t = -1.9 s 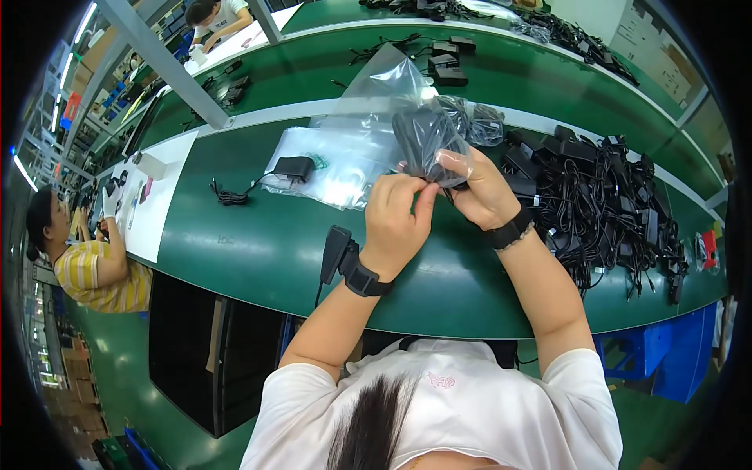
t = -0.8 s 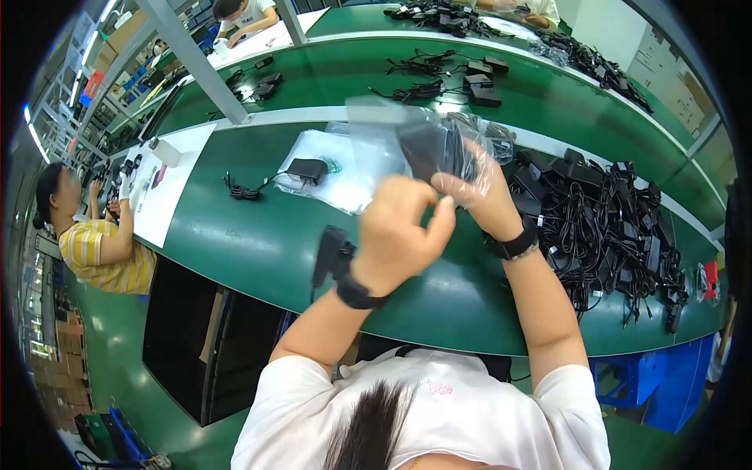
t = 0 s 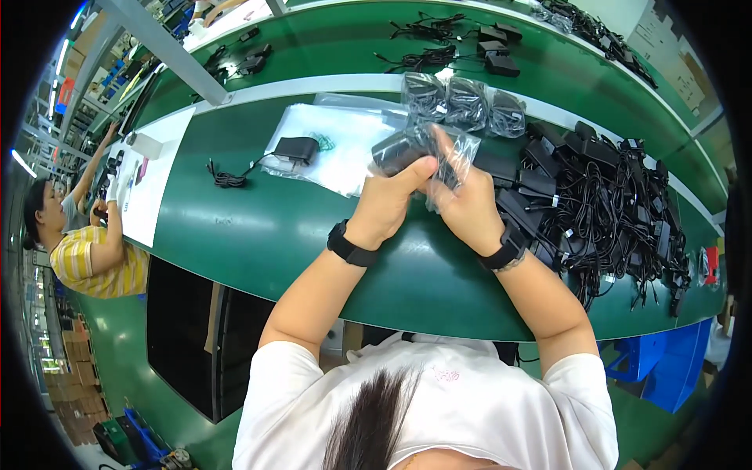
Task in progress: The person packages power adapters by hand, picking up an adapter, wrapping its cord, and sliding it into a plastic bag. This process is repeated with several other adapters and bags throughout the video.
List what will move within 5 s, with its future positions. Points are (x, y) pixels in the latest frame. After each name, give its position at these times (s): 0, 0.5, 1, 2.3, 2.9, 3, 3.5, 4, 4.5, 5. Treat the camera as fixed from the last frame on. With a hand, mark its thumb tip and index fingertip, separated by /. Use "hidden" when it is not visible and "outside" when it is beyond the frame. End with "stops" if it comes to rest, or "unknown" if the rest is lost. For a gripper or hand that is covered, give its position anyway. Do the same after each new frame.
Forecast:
black power adapter with coiled cord: (411, 153) (402, 161) (372, 159) (395, 166) (396, 168) (393, 169) (377, 159) (405, 180) (396, 168) (393, 161)
clear plastic bag: (423, 156) (411, 166) (377, 160) (407, 161) (407, 161) (406, 163) (388, 153) (414, 178) (412, 163) (414, 148)
left hand: (431, 162)/(433, 146) (420, 167)/(421, 153) (378, 150)/(383, 141) (375, 145)/(394, 140) (388, 146)/(402, 143) (390, 148)/(404, 147) (367, 143)/(381, 137) (379, 143)/(414, 142) (391, 159)/(414, 147) (390, 154)/(391, 133)
right hand: (429, 181)/(433, 129) (425, 182)/(426, 127) (422, 188)/(422, 148) (443, 169)/(433, 148) (441, 190)/(431, 186) (443, 194)/(429, 190) (445, 178)/(437, 166) (450, 188)/(451, 188) (468, 158)/(466, 159) (456, 142)/(440, 119)

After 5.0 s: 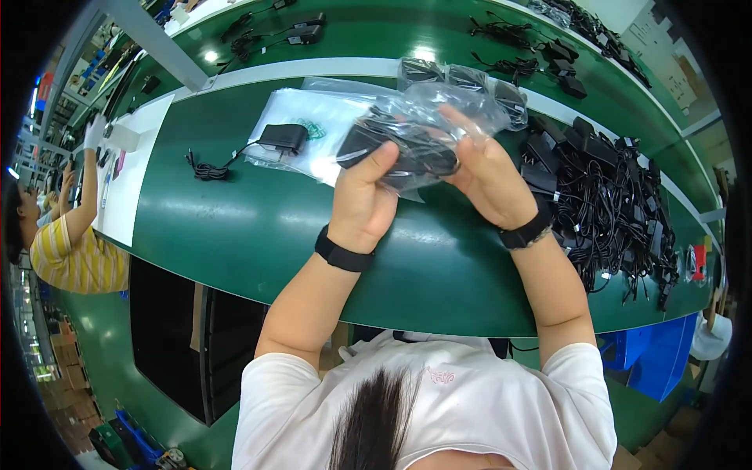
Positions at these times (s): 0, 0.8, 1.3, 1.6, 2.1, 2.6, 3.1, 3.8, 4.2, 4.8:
black power adapter with coiled cord: (394, 150) (417, 199) (422, 213) (431, 191) (424, 231) (409, 202) (411, 166) (408, 196) (512, 69) (513, 82)
clear plastic bag: (417, 136) (416, 179) (423, 189) (432, 166) (430, 203) (409, 163) (410, 147) (409, 190) (512, 69) (513, 82)
left hand: (391, 143)/(390, 120) (391, 141)/(396, 164) (427, 153)/(417, 170) (409, 148)/(405, 160) (409, 140)/(428, 160) (370, 128)/(385, 135) (387, 140)/(392, 142) (377, 138)/(388, 150) (368, 130)/(362, 121) (363, 145)/(362, 147)
right hand: (467, 132)/(444, 106) (428, 175)/(422, 174) (447, 155)/(436, 157) (476, 134)/(460, 138) (487, 203)/(465, 190) (471, 149)/(441, 124) (437, 159)/(415, 148) (435, 170)/(409, 150) (517, 85)/(504, 67) (559, 61)/(561, 50)

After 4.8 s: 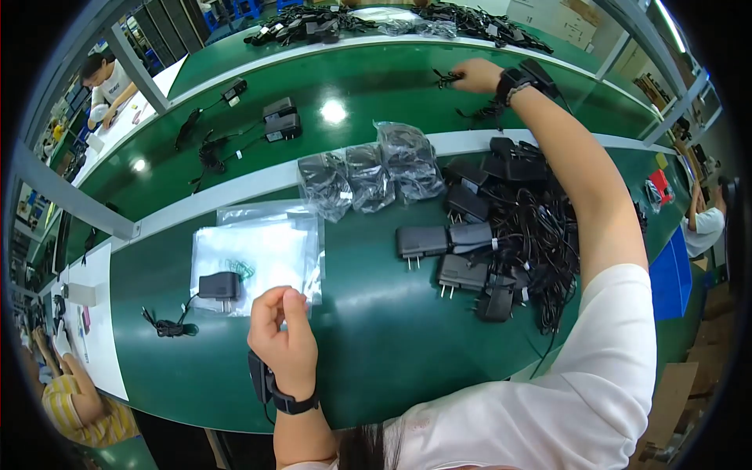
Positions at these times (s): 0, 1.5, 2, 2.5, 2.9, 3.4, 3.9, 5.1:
black power adapter with coiled cord: hidden (478, 224) (389, 103) (505, 76) (368, 336) (382, 312) (400, 297) (383, 304)
left hand: (289, 293)/(290, 292) (424, 208)/(435, 205) (355, 110)/(386, 78) (301, 114)/(370, 2) (309, 330)/(337, 252) (382, 316)/(361, 251) (419, 306)/(409, 263) (406, 313)/(375, 262)
right hand: (455, 89)/(454, 75) (561, 283)/(534, 275) (568, 207)/(567, 177) (547, 361)/(521, 292) (490, 360)/(469, 332) (441, 302)/(426, 257) (434, 283)/(417, 268) (408, 311)/(397, 255)

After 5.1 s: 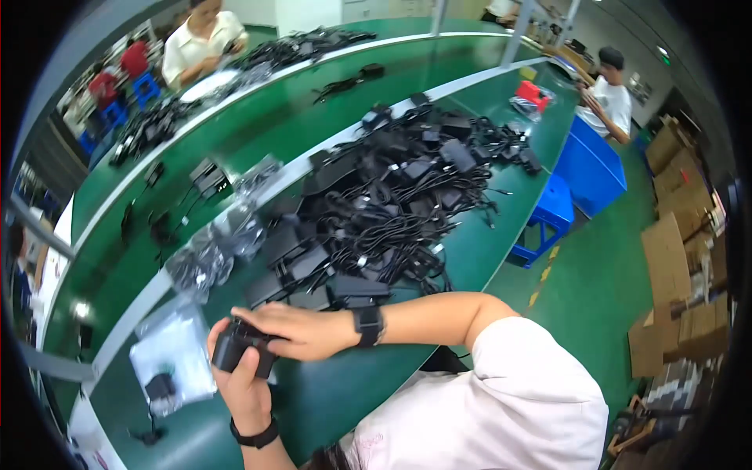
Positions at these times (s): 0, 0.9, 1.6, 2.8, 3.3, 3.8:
black power adapter with coiled cord: (243, 348) (217, 375) (266, 342) (256, 338) (270, 348) (265, 349)
left hand: (252, 349)/(226, 316) (244, 366)/(208, 336) (283, 345)/(251, 312) (274, 336)/(250, 312) (294, 349)/(266, 315) (282, 346)/(264, 319)
right hand: (276, 345)/(237, 305) (275, 334)/(270, 336) (285, 325)/(261, 322) (280, 319)/(259, 301) (283, 320)/(259, 290) (276, 321)/(257, 274)

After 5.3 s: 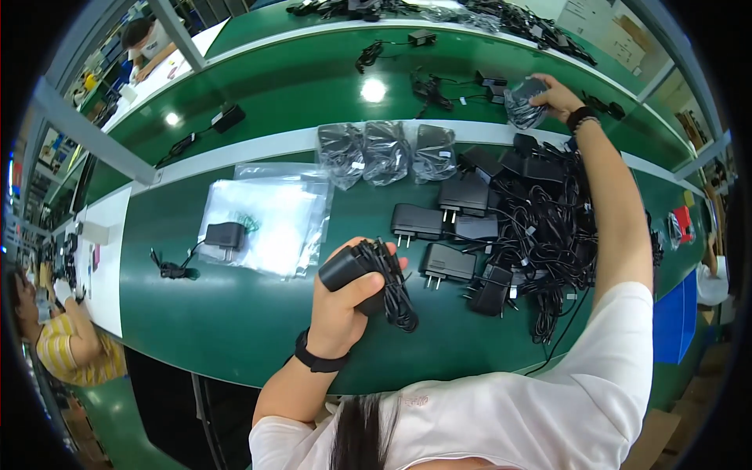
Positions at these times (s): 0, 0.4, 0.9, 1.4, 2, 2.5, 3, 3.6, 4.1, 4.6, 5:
black power adapter with coiled cord: (526, 103) (419, 122) (425, 130) stops
clear plastic bag: (526, 103) (419, 122) (425, 130) stops
black power adapter with coiled cord: (357, 269) (364, 263) (354, 261) (395, 294) (405, 267) (435, 265) (432, 261) (449, 242) (452, 230) (400, 282) (410, 282)
clear plastic bag: hidden hidden hidden hidden (254, 254) (275, 219) (278, 226) (288, 243) (387, 271) (341, 274) (355, 266)
left hand: (381, 276)/(377, 243) (389, 271)/(379, 237) (379, 268)/(367, 229) (428, 299)/(409, 255) (418, 288)/(405, 234) (298, 234)/(285, 236) (274, 220)/(262, 231) (334, 228)/(302, 242) (400, 260)/(366, 274) (391, 260)/(378, 262) (404, 276)/(390, 278)
right hand: (533, 99)/(530, 74) (430, 124)/(396, 97) (443, 168)/(420, 131) (443, 318)/(420, 228) (423, 284)/(423, 237) (450, 279)/(446, 229) (442, 275)/(448, 227) (473, 238)/(451, 222) (466, 244)/(463, 211) (409, 291)/(400, 259) (400, 283)/(392, 263)

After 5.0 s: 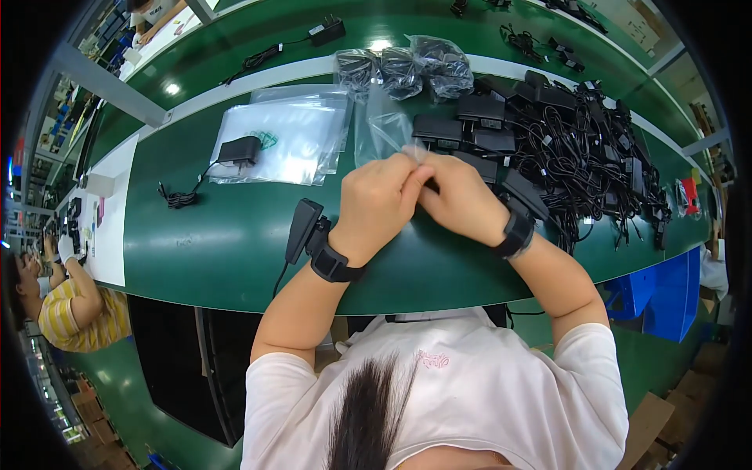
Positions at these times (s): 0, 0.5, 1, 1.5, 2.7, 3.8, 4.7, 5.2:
black power adapter with coiled cord: (430, 184) (406, 135) (357, 141) (366, 131) (353, 150) (315, 145) (306, 146) (327, 151)
clear plastic bag: (385, 132) (356, 94) (330, 135) (337, 115) (356, 148) (326, 122) (317, 128) (326, 131)
left hand: (427, 169)/(412, 172) (401, 152)/(389, 159) (430, 168)/(418, 172) (266, 95)/(226, 80) (378, 161)/(376, 137) (310, 147)/(332, 119) (310, 146)/(331, 119) (345, 156)/(340, 129)
right hand: (421, 185)/(412, 166) (416, 161)/(405, 115) (387, 169)/(389, 104) (398, 152)/(390, 101) (375, 184)/(372, 124) (425, 128)/(416, 131) (442, 92)/(429, 90) (408, 134)/(356, 126)

